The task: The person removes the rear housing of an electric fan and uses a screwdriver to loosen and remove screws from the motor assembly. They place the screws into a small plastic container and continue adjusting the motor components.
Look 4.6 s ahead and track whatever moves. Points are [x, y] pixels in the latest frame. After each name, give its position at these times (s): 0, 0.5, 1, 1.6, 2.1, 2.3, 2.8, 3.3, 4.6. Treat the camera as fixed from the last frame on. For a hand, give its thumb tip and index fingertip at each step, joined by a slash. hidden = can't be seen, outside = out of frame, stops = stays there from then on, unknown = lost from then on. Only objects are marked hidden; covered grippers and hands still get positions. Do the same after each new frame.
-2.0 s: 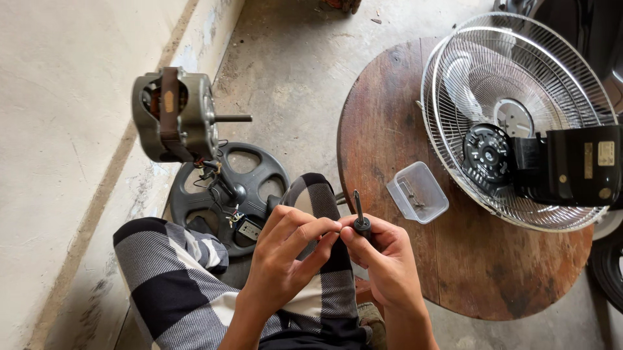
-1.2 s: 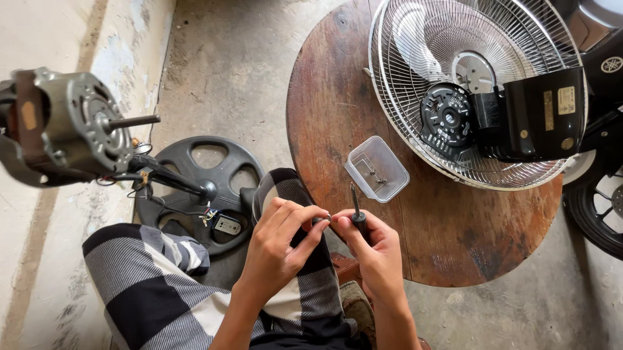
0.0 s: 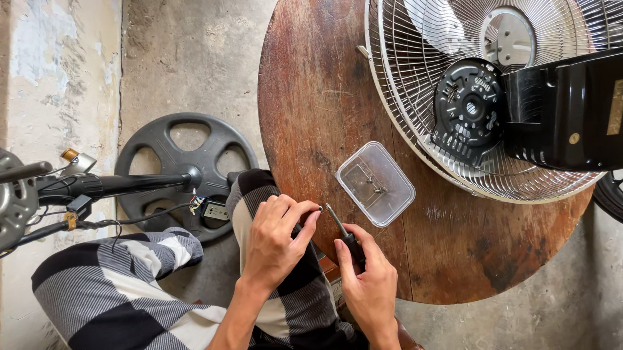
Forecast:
black-handled screwdriver: [347, 237] [343, 246] [254, 279] [63, 248] [50, 236] [46, 238] [44, 227] [49, 222] [45, 215]
small metal nut: [320, 208] [324, 224] stops
left hand: [316, 216]/[313, 208] [289, 232]/[287, 226] [89, 293]/[80, 289] outside outside outside outside outside outside
right hand: [338, 242]/[347, 225] [333, 253]/[341, 234] [252, 292]/[247, 266] [79, 265]/[39, 229] [70, 254]/[26, 217] [65, 256]/[23, 218] [61, 242]/[35, 210] [68, 235]/[33, 205] [65, 228]/[29, 201]

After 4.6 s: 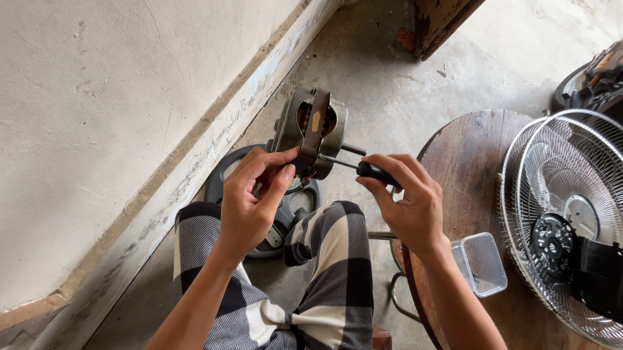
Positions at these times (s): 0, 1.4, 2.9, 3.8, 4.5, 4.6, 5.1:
left hand: [289, 169]/[297, 155] [290, 172]/[293, 152] [295, 163]/[291, 154] [295, 163]/[292, 150] [295, 163]/[291, 151] [295, 163]/[292, 150] [309, 164]/[289, 145]

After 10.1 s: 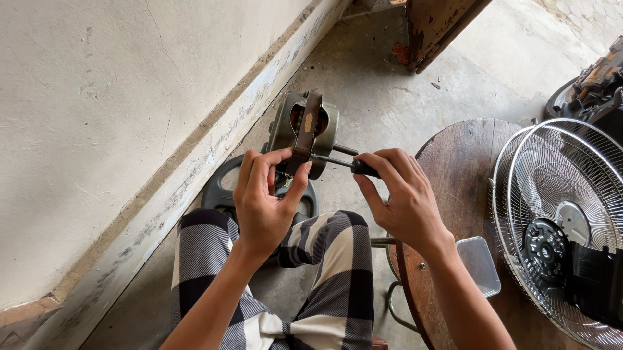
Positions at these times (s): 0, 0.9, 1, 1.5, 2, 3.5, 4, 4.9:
black-handled screwdriver: [355, 166] [356, 162] [356, 163] [355, 164] [356, 165] [362, 173] [365, 177] [366, 185]
left hand: [309, 169]/[291, 155] [309, 165]/[287, 153] [308, 164]/[286, 154] [309, 164]/[287, 150] [313, 163]/[311, 151] [313, 159]/[310, 152] [317, 166]/[315, 155] [322, 183]/[321, 176]
right hand: [358, 178]/[360, 158] [357, 174]/[359, 156] [357, 175]/[360, 156] [355, 176]/[360, 155] [355, 177]/[359, 155] [360, 184]/[367, 163] [363, 188]/[370, 167] [362, 196]/[368, 177]

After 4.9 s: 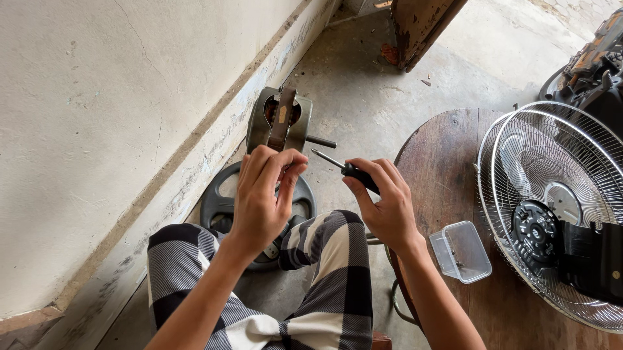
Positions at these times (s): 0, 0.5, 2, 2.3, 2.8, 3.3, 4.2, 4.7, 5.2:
black-handled screwdriver: [348, 169] [343, 196] [364, 248] [392, 255] [438, 292] [427, 281] [432, 275] [436, 291] [425, 298]
small metal nut: hidden [413, 252] [413, 252] [413, 252] [413, 252] [413, 252] [412, 254] [407, 267] [394, 282]
long silver bolt: hidden [319, 206] [334, 251] [351, 255] [395, 265] [402, 256] [405, 253] [402, 262] [385, 278]
left hand: [303, 168]/[301, 161] [312, 209]/[314, 205] [328, 255]/[319, 247] [346, 259]/[338, 253] [391, 268]/[384, 265] [398, 258]/[393, 256] [401, 255]/[396, 252] [397, 267]/[390, 262] [380, 283]/[371, 275]
right hand: [345, 180]/[349, 161] [336, 204]/[341, 191] [350, 251]/[342, 249] [381, 255]/[371, 261] [422, 277]/[418, 275] [412, 263]/[416, 255] [411, 261]/[413, 254] [406, 276]/[407, 265] [396, 289]/[393, 279]

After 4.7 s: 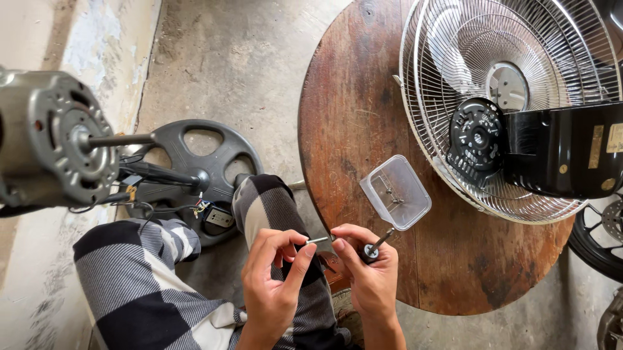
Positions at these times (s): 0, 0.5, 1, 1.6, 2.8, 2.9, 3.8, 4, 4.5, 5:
black-handled screwdriver: [373, 250] [350, 274] [318, 285] [305, 291] stops
small metal nut: [333, 236] [306, 271] [271, 288] [257, 296] [253, 296] [253, 296] [254, 293] [254, 291] [254, 294] [252, 297]
long silver bolt: [317, 239] [286, 277] [261, 293] [248, 299] [244, 300] stops
left hand: [312, 247]/[303, 243] [281, 284]/[268, 279] [250, 308]/[234, 303] [236, 314]/[220, 308] [224, 319]/[214, 314] [223, 319]/[211, 317] [225, 317]/[209, 305] [229, 319]/[208, 306] [226, 319]/[205, 310] [223, 319]/[210, 310]
right hand: [337, 243]/[338, 229] [316, 273]/[312, 260] [284, 287]/[280, 273] [270, 293]/[266, 280] [269, 293]/[264, 285] [267, 292]/[264, 287] [267, 291]/[262, 282] [268, 290]/[262, 281] [268, 293]/[262, 283] [266, 297]/[262, 287]

